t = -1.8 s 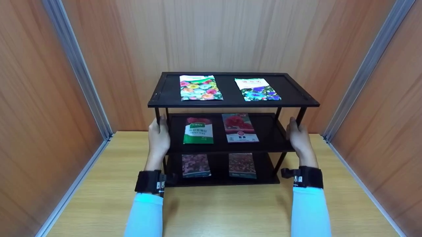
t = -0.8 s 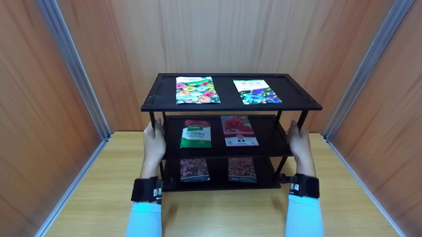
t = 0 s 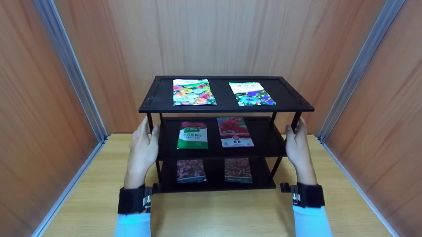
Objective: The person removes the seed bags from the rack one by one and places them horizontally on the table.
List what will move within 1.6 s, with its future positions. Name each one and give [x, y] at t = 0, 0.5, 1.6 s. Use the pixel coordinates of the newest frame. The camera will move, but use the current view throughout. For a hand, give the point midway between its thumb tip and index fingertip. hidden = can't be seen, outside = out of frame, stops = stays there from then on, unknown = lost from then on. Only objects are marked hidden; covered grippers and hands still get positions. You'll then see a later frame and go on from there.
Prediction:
left hand: [150, 121] [153, 131] [215, 117]
right hand: [292, 120] [273, 129] [259, 107]

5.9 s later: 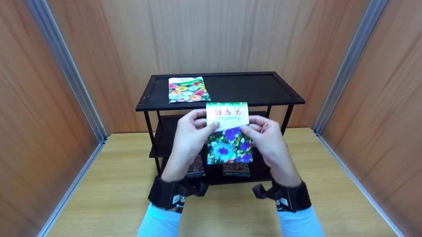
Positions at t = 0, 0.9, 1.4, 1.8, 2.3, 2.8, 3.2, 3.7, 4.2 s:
blue cornflower seed bag: hidden [218, 149] [217, 150] [220, 148] [219, 148] [219, 149] [227, 145] [224, 152] [224, 144]

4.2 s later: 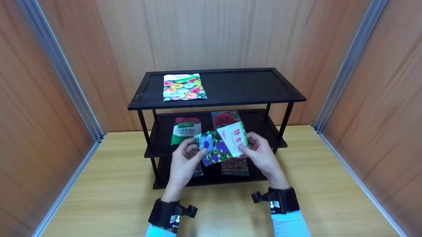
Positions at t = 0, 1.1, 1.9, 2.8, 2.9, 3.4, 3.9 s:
blue cornflower seed bag: [222, 144] [221, 146] [220, 153] [223, 151] [223, 152] [233, 162] [256, 178]
left hand: [200, 145] [202, 147] [206, 152] [205, 151] [206, 151] [217, 160] [240, 177]
right hand: [235, 144] [231, 144] [228, 147] [230, 147] [231, 146] [244, 147] [264, 160]

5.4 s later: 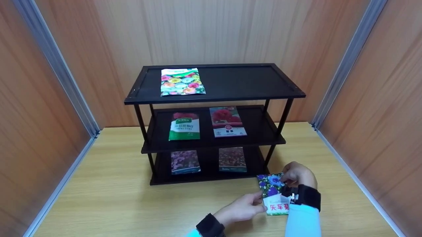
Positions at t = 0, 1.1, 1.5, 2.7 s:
left hand: [262, 200] [263, 200] [248, 172] [188, 117]
right hand: [278, 179] [280, 178] [282, 160] [240, 108]

